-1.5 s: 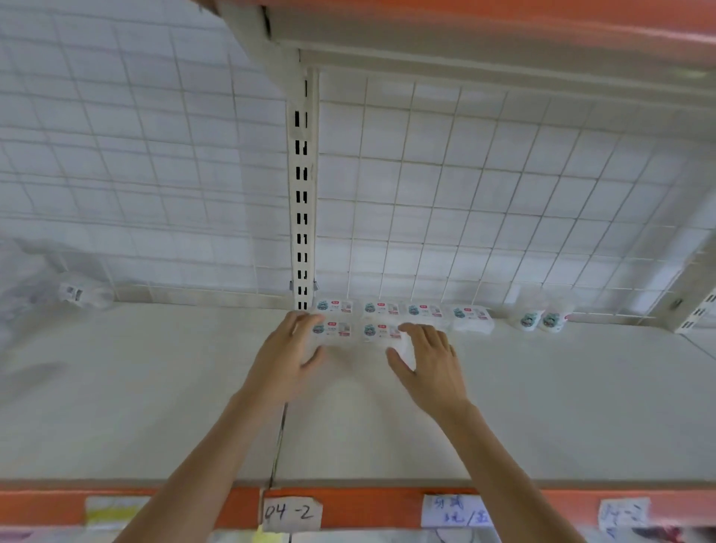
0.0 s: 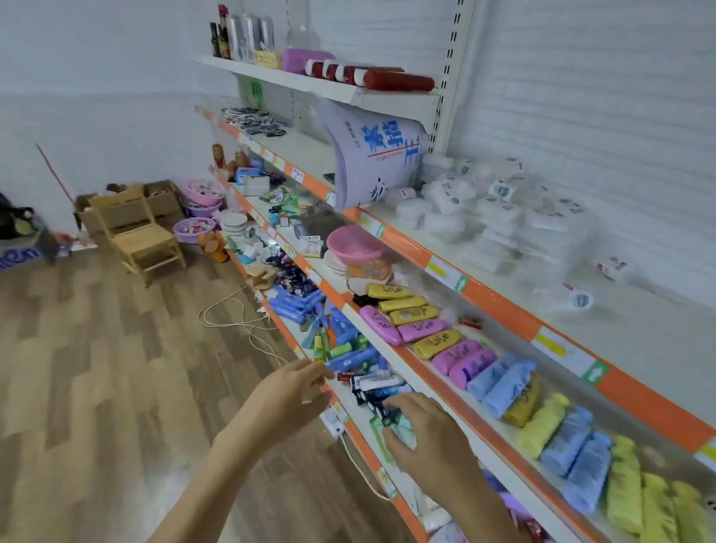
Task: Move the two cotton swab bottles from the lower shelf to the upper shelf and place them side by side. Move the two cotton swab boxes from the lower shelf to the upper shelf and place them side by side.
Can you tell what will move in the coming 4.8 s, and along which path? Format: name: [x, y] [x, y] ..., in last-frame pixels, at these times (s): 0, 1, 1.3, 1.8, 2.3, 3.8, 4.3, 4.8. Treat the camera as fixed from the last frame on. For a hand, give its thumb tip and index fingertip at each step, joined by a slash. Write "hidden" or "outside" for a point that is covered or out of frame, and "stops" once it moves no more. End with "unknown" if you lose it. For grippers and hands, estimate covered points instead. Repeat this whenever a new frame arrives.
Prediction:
clear cotton swab bottle: hidden [464, 175] [475, 178] [473, 156] [479, 168] [532, 247] [669, 373] outside
clear cotton swab bottle: hidden [495, 172] [497, 180] [506, 153] [515, 171] [545, 252] outside outside
left hand: [332, 388]/[338, 373] [457, 187]/[459, 180] [471, 203]/[484, 179] [477, 167]/[485, 147] [487, 145]/[502, 159] [550, 235]/[564, 239] [706, 357]/outside outside
right hand: [381, 422]/[378, 395] [490, 196]/[495, 187] [485, 194]/[501, 175] [499, 162]/[522, 148] [528, 155]/[529, 170] [551, 244]/[584, 259] outside outside

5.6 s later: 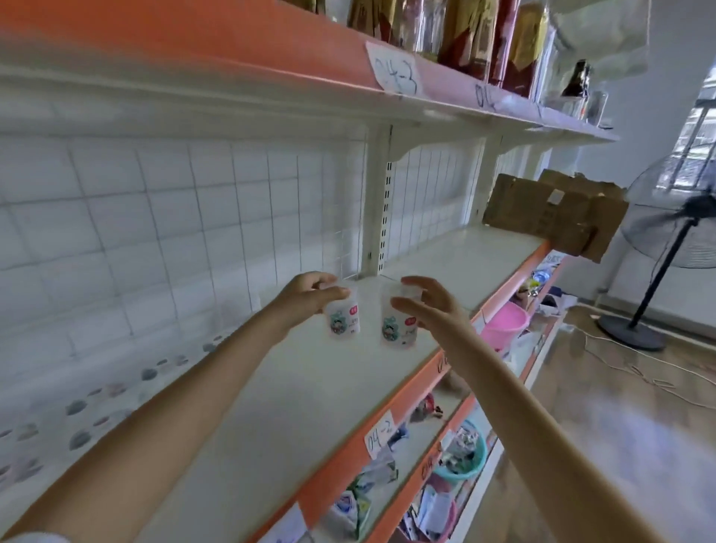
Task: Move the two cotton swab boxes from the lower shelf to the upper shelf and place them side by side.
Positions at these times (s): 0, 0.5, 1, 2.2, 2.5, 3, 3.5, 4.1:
clear cotton swab bottle: [342, 310] [323, 265] [320, 283] [317, 288] [317, 289] [317, 289] [317, 289] hidden
clear cotton swab bottle: [399, 316] [365, 266] [339, 278] [335, 281] [339, 279] [340, 281] [340, 281] hidden
left hand: [347, 289]/[338, 279] [333, 250]/[318, 241] [327, 272]/[313, 262] [323, 276]/[310, 268] [326, 267]/[314, 258] [325, 342]/[307, 348] outside unknown
right hand: [394, 303]/[400, 280] [364, 258]/[364, 246] [337, 271]/[334, 256] [336, 271]/[330, 266] [339, 270]/[332, 259] [376, 324]/[366, 319] [466, 480]/[437, 471] outside

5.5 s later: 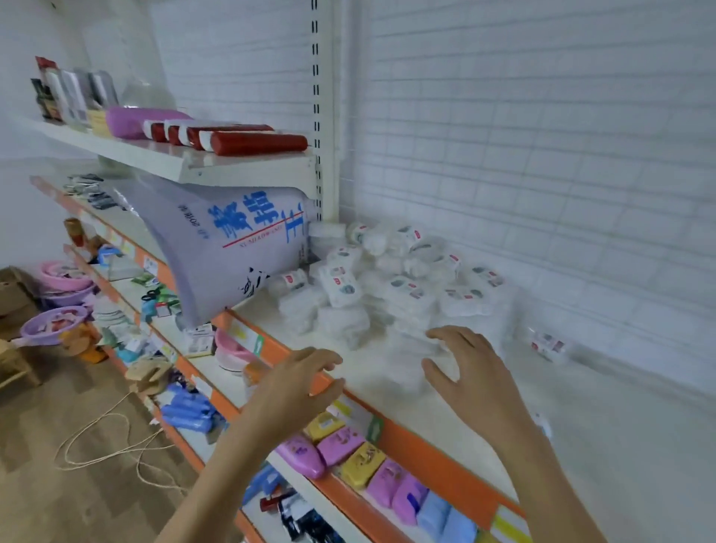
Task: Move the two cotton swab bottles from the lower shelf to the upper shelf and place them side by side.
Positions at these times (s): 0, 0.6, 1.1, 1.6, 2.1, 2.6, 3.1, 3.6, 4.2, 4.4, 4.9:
clear flat cotton swab box: [408, 292] [402, 287] [404, 287] [414, 275] [515, 455] hidden hidden hidden outside outside outside
clear flat cotton swab box: [462, 299] [462, 299] [477, 307] [494, 304] outside hidden hidden hidden outside outside outside
left hand: [347, 374]/[346, 354] [405, 307]/[413, 271] [402, 306]/[419, 275] [412, 300]/[425, 255] [482, 470]/[543, 428] unknown
right hand: [425, 359]/[424, 331] [433, 301]/[446, 273] [452, 313]/[490, 293] [483, 326]/[499, 278] outside unknown

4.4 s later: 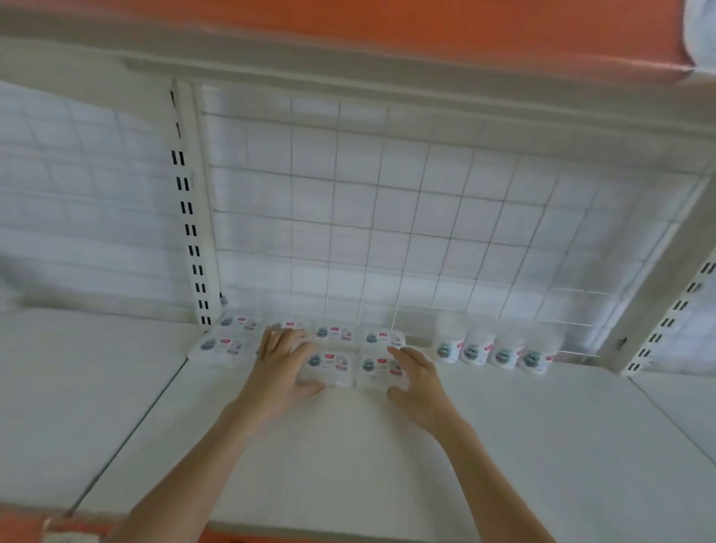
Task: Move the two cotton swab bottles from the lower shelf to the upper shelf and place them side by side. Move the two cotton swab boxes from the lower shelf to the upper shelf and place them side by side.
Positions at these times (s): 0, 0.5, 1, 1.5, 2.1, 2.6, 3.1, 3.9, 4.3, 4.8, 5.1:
left hand: [326, 387]/[316, 356] [320, 384]/[315, 365] [319, 383]/[317, 366] [324, 380]/[318, 361] [299, 441]/[302, 411] outside unknown
right hand: [390, 389]/[390, 345] [386, 390]/[392, 363] [384, 387]/[389, 364] [380, 391]/[389, 359] [373, 460]/[375, 425] outside unknown

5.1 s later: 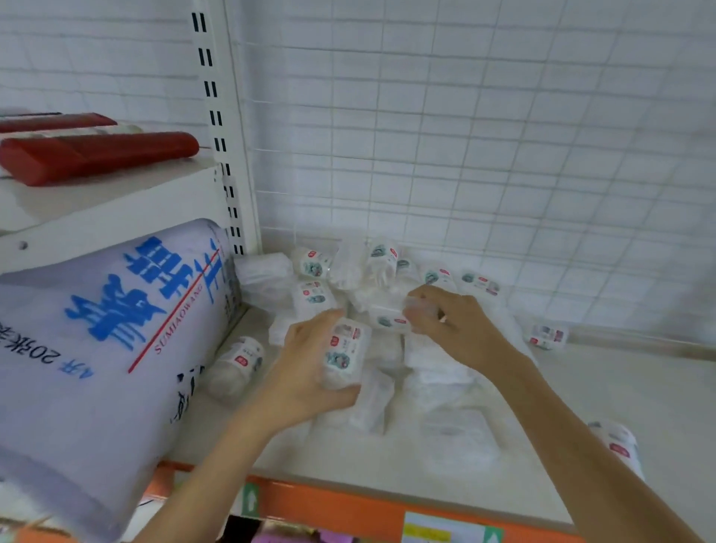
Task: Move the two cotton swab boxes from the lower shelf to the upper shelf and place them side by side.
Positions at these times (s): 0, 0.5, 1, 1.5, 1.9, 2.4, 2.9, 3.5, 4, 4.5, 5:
clear flat cotton swab box: [345, 348] [356, 365] [354, 358] [361, 360] [529, 433] outside outside outside outside outside outside
clear flat cotton swab box: [393, 315] [433, 362] [438, 357] [446, 369] [661, 500] outside hidden outside outside outside outside
left hand: [361, 391]/[352, 309] [353, 406]/[361, 328] [355, 387]/[357, 322] [356, 387]/[363, 327] [512, 469]/[538, 398] outside outside outside outside outside outside
right hand: [404, 307]/[407, 312] [449, 344]/[429, 334] [434, 389]/[439, 331] [451, 399]/[457, 334] outside/[675, 464] outside unknown

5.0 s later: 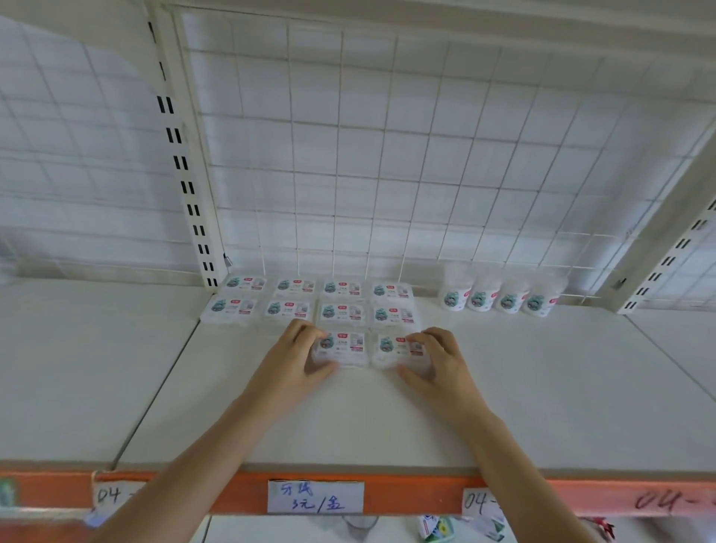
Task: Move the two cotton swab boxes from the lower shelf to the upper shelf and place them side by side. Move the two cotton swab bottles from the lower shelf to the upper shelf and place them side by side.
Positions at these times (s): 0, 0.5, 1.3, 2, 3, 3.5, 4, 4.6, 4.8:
clear flat cotton swab box: [340, 347] [341, 345] [338, 345] [343, 380] hidden hidden hidden hidden hidden
clear flat cotton swab box: [401, 349] [400, 347] [397, 345] [409, 385] hidden hidden hidden hidden hidden
left hand: [334, 368]/[326, 342] [337, 363]/[324, 342] [334, 368]/[322, 346] [273, 510]/[267, 478] unknown
right hand: [399, 372]/[408, 343] [400, 366]/[407, 338] [397, 368]/[405, 335] [417, 524]/[407, 476] unknown

